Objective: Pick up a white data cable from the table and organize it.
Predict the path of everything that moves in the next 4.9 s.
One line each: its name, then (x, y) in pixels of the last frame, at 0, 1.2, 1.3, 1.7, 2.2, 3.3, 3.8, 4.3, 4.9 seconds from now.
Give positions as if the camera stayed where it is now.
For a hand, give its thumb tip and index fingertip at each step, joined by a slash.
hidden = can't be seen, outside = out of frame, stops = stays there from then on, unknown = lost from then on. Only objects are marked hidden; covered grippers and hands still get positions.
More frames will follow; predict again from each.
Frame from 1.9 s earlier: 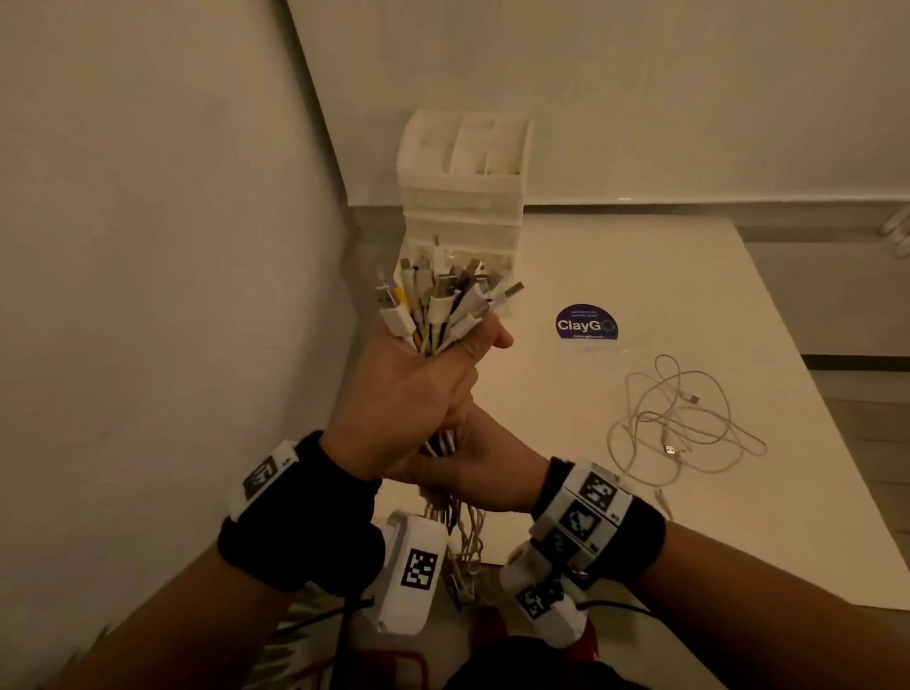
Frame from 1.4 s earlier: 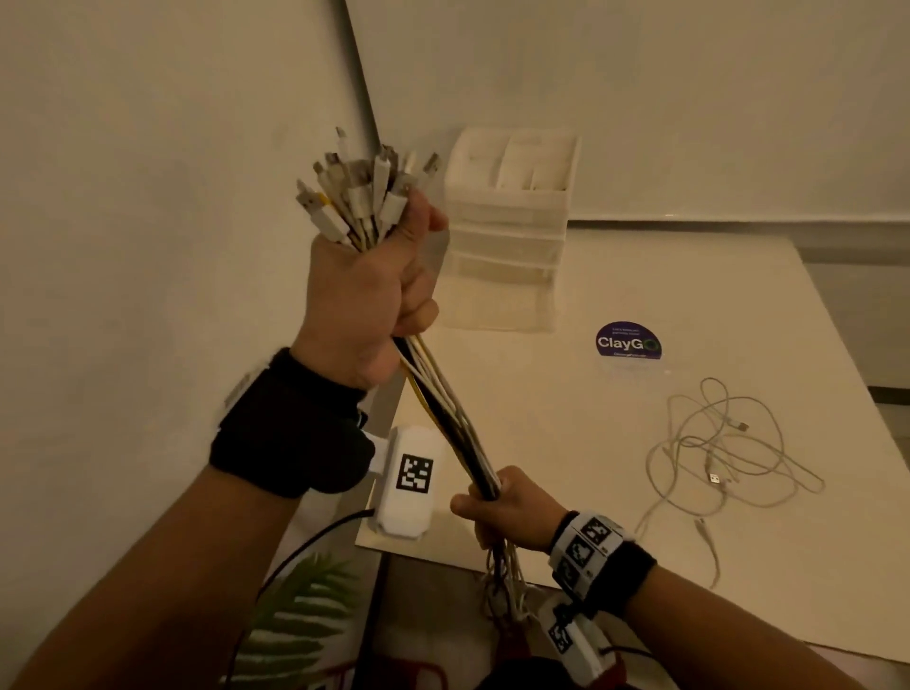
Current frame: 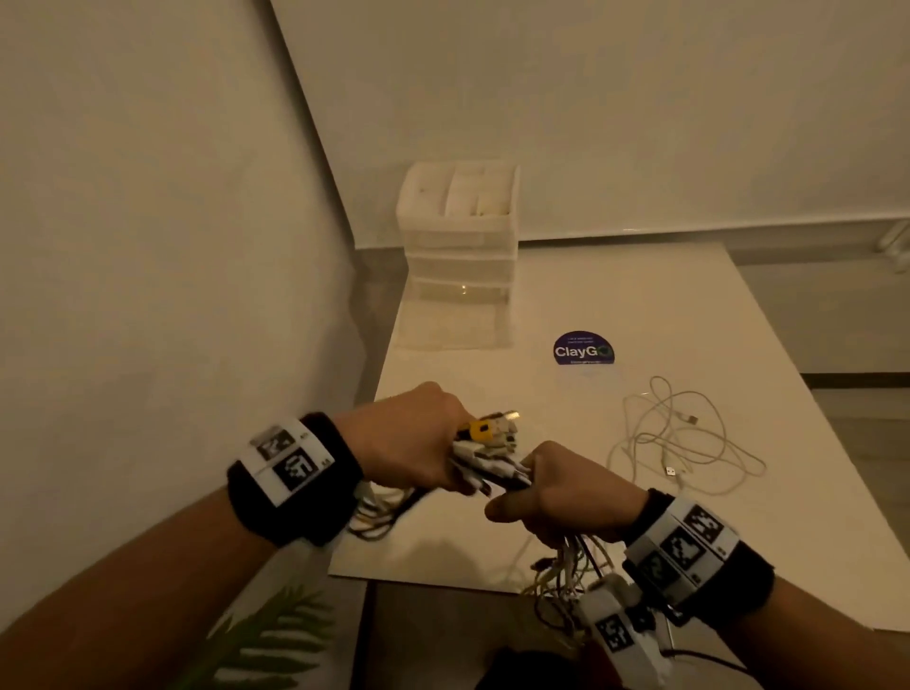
bundle of white, black and yellow cables: (462, 469) (471, 429) (477, 424) (474, 404) (490, 392) (510, 330) (562, 373) (538, 364) (456, 365)
white data cable: (661, 452) (661, 452) (661, 452) (664, 473) (708, 416) (653, 367) (665, 335) (646, 293) (596, 321)
left hand: (487, 483)/(467, 465) (506, 333)/(489, 361) (503, 319)/(491, 349) (495, 286)/(483, 323) (477, 255)/(459, 327) (465, 189)/(485, 244) (641, 312)/(632, 313) (582, 266)/(574, 283) (457, 249)/(450, 256)
right hand: (489, 509)/(519, 524) (685, 581)/(683, 558) (674, 583)/(675, 551) (679, 552)/(675, 539) (697, 424)/(689, 428) (664, 390)/(656, 436) (673, 334)/(725, 366) (659, 308)/(664, 370) (694, 353)/(725, 398)

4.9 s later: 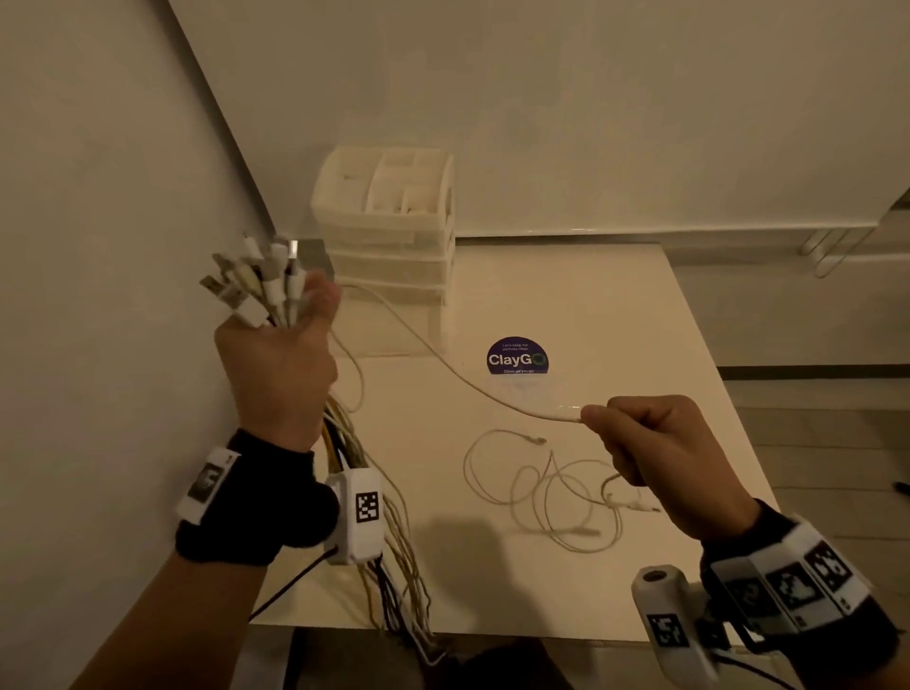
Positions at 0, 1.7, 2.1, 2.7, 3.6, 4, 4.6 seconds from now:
bundle of white, black and yellow cables: (330, 420) (288, 481) (336, 535) (377, 460) (395, 457) (399, 438) (442, 448)
white data cable: (476, 387) (400, 635) hidden hidden hidden hidden hidden
white data cable: (557, 491) (557, 491) (557, 491) (557, 491) (557, 491) (560, 459) (512, 466)
left hand: (330, 279)/(324, 284) (342, 346)/(349, 384) (384, 425)/(401, 458) (399, 329)/(415, 373) (419, 310)/(443, 335) (414, 301)/(434, 324) (488, 317)/(496, 343)

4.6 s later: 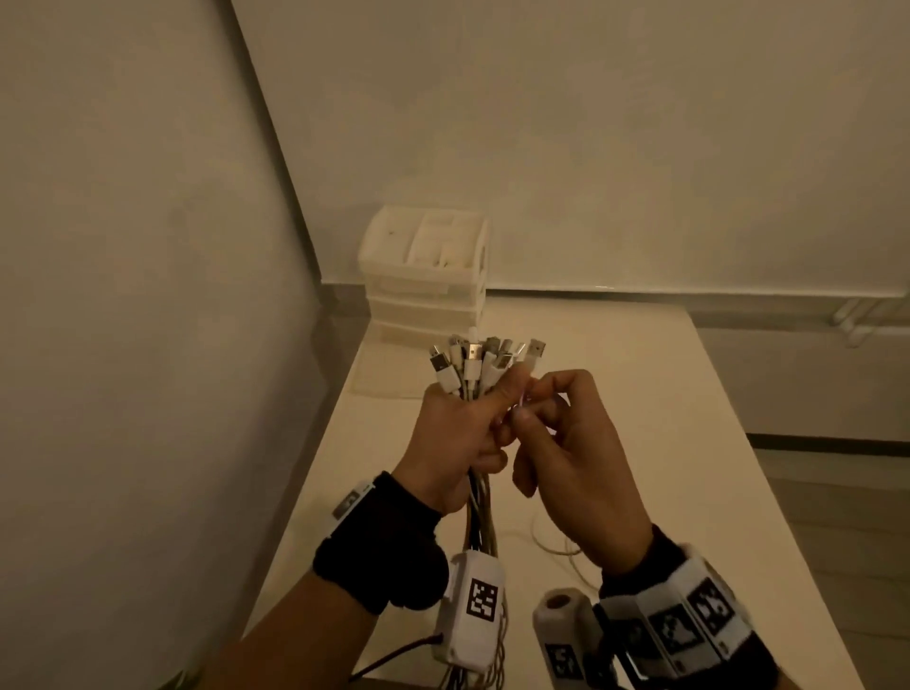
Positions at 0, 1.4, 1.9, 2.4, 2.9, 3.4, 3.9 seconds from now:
bundle of white, black and yellow cables: (476, 484) (480, 500) (404, 455) (490, 495) (403, 462) (471, 495) (385, 454)
left hand: (525, 366)/(530, 390) (563, 415)/(561, 412) (420, 324)/(411, 337) (544, 391)/(543, 398) (403, 335)/(401, 355) (525, 381)/(529, 386) (388, 327)/(384, 354)
right hand: (521, 408)/(527, 400) (576, 399)/(590, 455) (608, 435)/(634, 482) (590, 395)/(597, 444) (610, 425)/(648, 477) (563, 385)/(570, 434) (581, 413)/(577, 450)

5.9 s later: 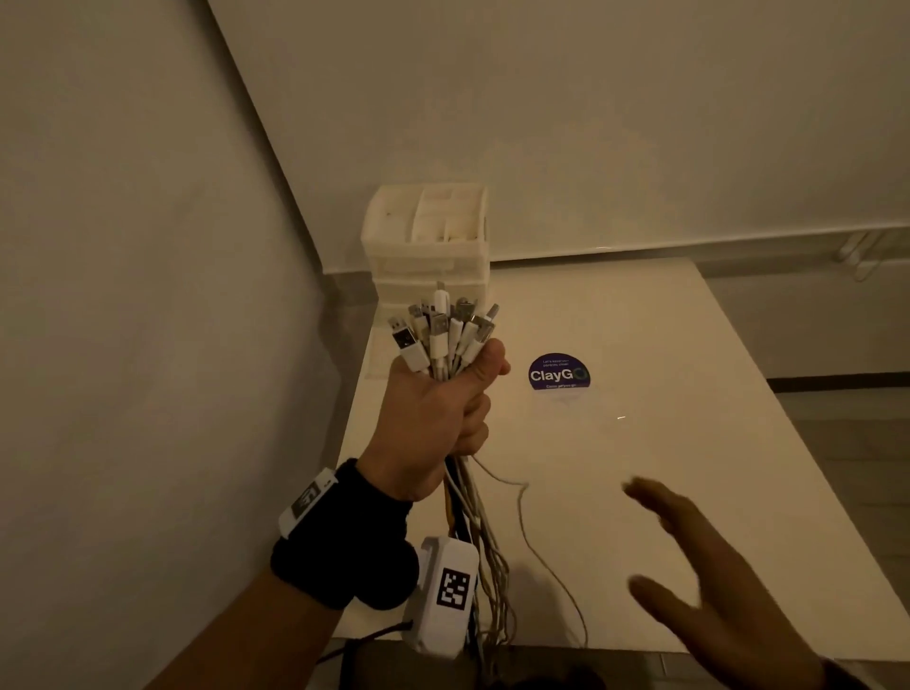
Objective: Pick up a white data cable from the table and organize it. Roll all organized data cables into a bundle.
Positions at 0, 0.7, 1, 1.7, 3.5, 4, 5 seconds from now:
bundle of white, black and yellow cables: (458, 469) (376, 459) (331, 458) (338, 654) (577, 537) (444, 350) (295, 267)
left hand: (496, 346)/(501, 374) (357, 319)/(374, 338) (289, 314)/(307, 328) (386, 451)/(377, 458) (542, 488)/(547, 478) (420, 327)/(404, 363) (234, 203)/(226, 227)
right hand: (612, 590)/(620, 474) (422, 559)/(453, 590) (440, 600)/(471, 615) (492, 652)/(560, 664) (529, 443)/(523, 409) (373, 483)/(381, 496) (363, 582)/(383, 592)

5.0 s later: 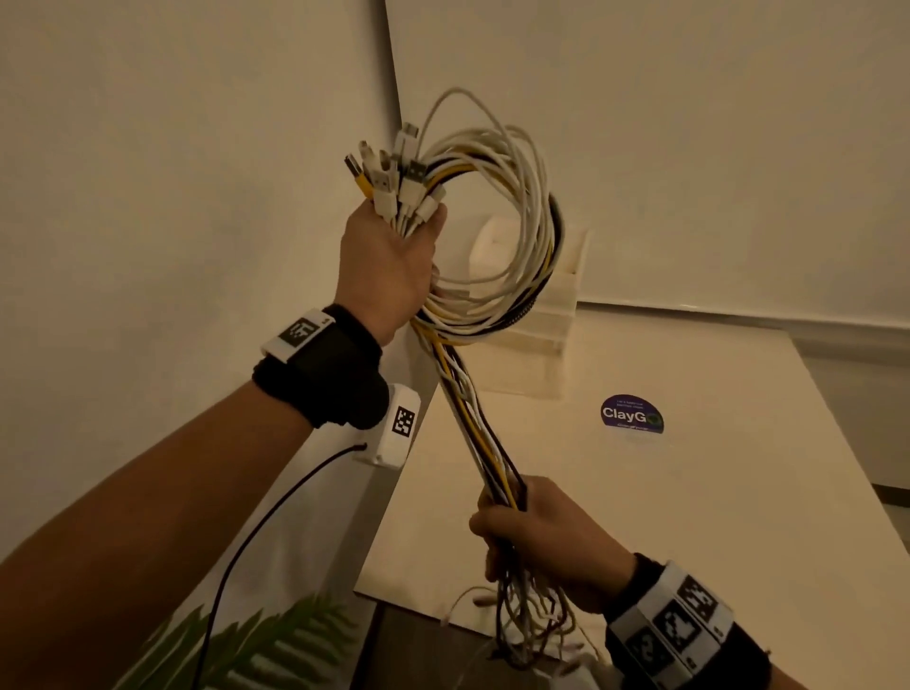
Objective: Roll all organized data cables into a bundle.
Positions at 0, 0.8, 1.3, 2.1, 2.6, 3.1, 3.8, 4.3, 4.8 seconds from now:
bundle of white, black and yellow cables: (476, 256) (539, 449) (595, 445) (579, 453) (549, 418) (534, 380) (523, 354) (520, 327) (506, 329)
left hand: (439, 205)/(433, 220) (531, 396)/(546, 383) (567, 451)/(594, 448) (602, 451)/(572, 468) (589, 427)/(548, 424) (560, 380)/(550, 388) (514, 345)/(519, 348) (489, 305)/(480, 294) (470, 315)/(452, 305)
right hand: (469, 520)/(486, 531) (675, 547)/(614, 511) (675, 432)/(642, 389) (620, 413)/(607, 391) (584, 384)/(577, 365) (581, 416)/(592, 334) (507, 458)/(494, 447) (493, 443)/(506, 465) (548, 489)/(556, 476)

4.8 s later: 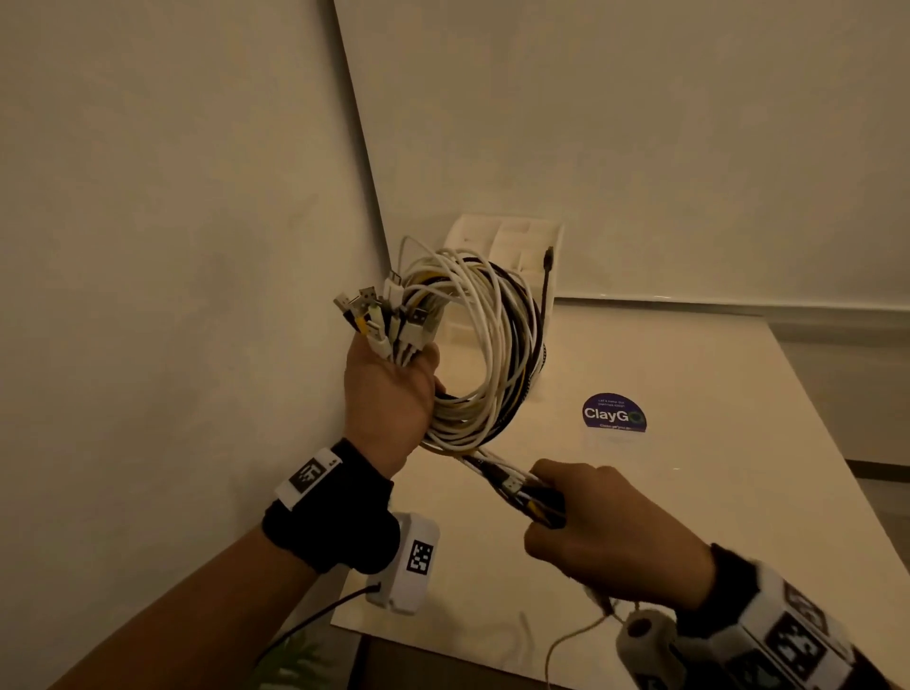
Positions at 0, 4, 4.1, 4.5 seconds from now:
bundle of white, black and yellow cables: (469, 353) hidden (506, 459) (463, 417)

